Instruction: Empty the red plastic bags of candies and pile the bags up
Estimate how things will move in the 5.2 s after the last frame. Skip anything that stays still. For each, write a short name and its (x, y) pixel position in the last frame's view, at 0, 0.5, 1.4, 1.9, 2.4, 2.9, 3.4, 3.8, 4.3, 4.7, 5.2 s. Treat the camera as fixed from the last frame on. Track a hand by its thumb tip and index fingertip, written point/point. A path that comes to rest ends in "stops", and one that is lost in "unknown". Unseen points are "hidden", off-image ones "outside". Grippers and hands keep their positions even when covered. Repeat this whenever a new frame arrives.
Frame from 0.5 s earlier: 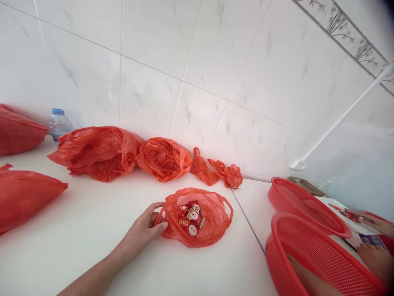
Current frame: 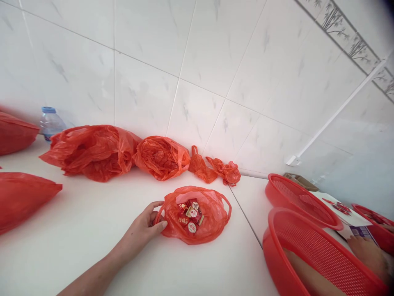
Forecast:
red plastic bag: (195, 215) (194, 216) (194, 214) (195, 215) (201, 206) (187, 227) (183, 221) (183, 216) (182, 227) (181, 233) (184, 236)
left hand: (167, 219)/(168, 203) (167, 221)/(168, 204) (170, 220)/(169, 202) (171, 221)/(168, 204) (154, 170)/(149, 159) (155, 175)/(147, 149) (184, 214)/(180, 214) (169, 198)/(173, 198) (174, 204)/(179, 206) (172, 206)/(177, 211) (184, 213)/(185, 214)

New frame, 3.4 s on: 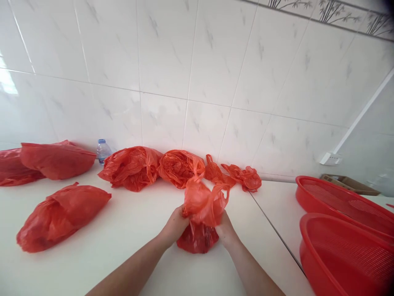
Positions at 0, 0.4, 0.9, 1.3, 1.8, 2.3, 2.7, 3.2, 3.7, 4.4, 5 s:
red plastic bag: (201, 220) (201, 216) (201, 226) (201, 232) (203, 233) (197, 231) (194, 238) (200, 242) (208, 245) (205, 237) (206, 239)
left hand: (201, 213)/(198, 213) (188, 201)/(192, 201) (193, 206)/(197, 208) (191, 208)/(196, 212) (201, 213)/(203, 214) unknown
right hand: (206, 202)/(204, 204) (219, 210)/(218, 195) (215, 207)/(212, 207) (216, 207)/(221, 216) (208, 213)/(214, 224) (204, 219)/(206, 234) (194, 220)/(193, 214) (194, 232)/(197, 226) (205, 212)/(208, 219) (219, 203)/(209, 222) (215, 206)/(206, 212)

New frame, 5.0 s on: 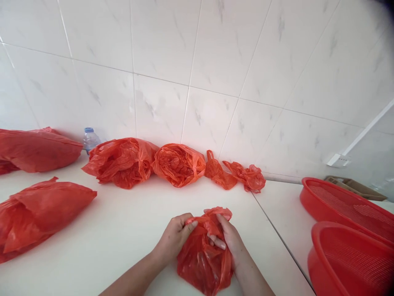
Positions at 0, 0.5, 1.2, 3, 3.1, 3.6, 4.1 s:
red plastic bag: (204, 253) (201, 254) (200, 255) (198, 252) (198, 251) (201, 258) (203, 264)
left hand: (198, 221)/(195, 234) (187, 210)/(196, 210) (197, 223)/(206, 223) (193, 219)/(193, 225) (194, 219)/(193, 225) (202, 226)/(199, 226) (205, 236)/(206, 231)
right hand: (216, 213)/(205, 219) (219, 220)/(205, 213) (205, 226)/(203, 226) (204, 243)/(197, 223) (200, 241)/(195, 223) (212, 228)/(212, 226) (208, 222)/(209, 219)

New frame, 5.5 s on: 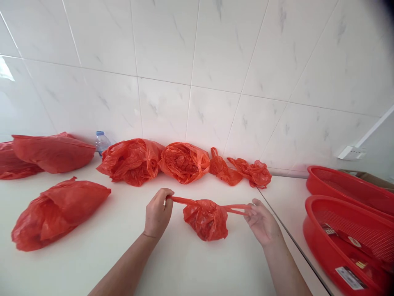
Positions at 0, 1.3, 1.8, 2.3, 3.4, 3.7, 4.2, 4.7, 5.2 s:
red plastic bag: (206, 219) (106, 211) (83, 217) (86, 199) stops
red plastic bag: (223, 169) (223, 169) (223, 169) (223, 169) (205, 207) (193, 198) (204, 214) (209, 208) (191, 200)
left hand: (167, 199)/(173, 197) (122, 206)/(121, 199) (82, 230)/(89, 211) unknown
right hand: (251, 206)/(254, 203) (211, 219)/(209, 218) (209, 220)/(208, 219) (222, 200)/(224, 191) (205, 230)/(199, 219) (217, 219)/(216, 214) (226, 206)/(223, 206) (235, 212)/(227, 207) (221, 224)/(222, 226)

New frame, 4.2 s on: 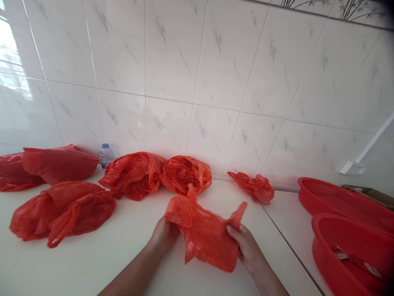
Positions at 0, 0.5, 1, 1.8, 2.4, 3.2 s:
red plastic bag: (206, 232) (212, 226) (193, 216) (219, 225) (223, 225) (211, 237)
left hand: (180, 211)/(180, 212) (192, 212)/(187, 205) (177, 204)/(176, 204) (184, 209)/(186, 211) (193, 215)/(199, 219) unknown
right hand: (229, 223)/(226, 223) (239, 230)/(231, 224) (224, 243)/(226, 246) (253, 223)/(250, 223) (222, 231)/(215, 227) (208, 280)/(202, 244)

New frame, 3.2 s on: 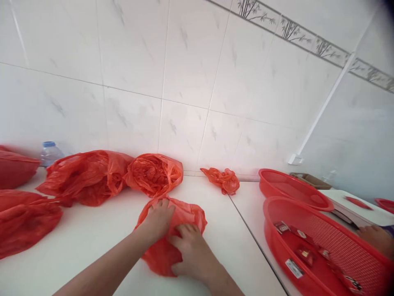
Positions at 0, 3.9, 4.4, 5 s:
red plastic bag: (171, 234) hidden hidden (189, 237)
handful of wrapped candies: (305, 245) hidden hidden (268, 208)

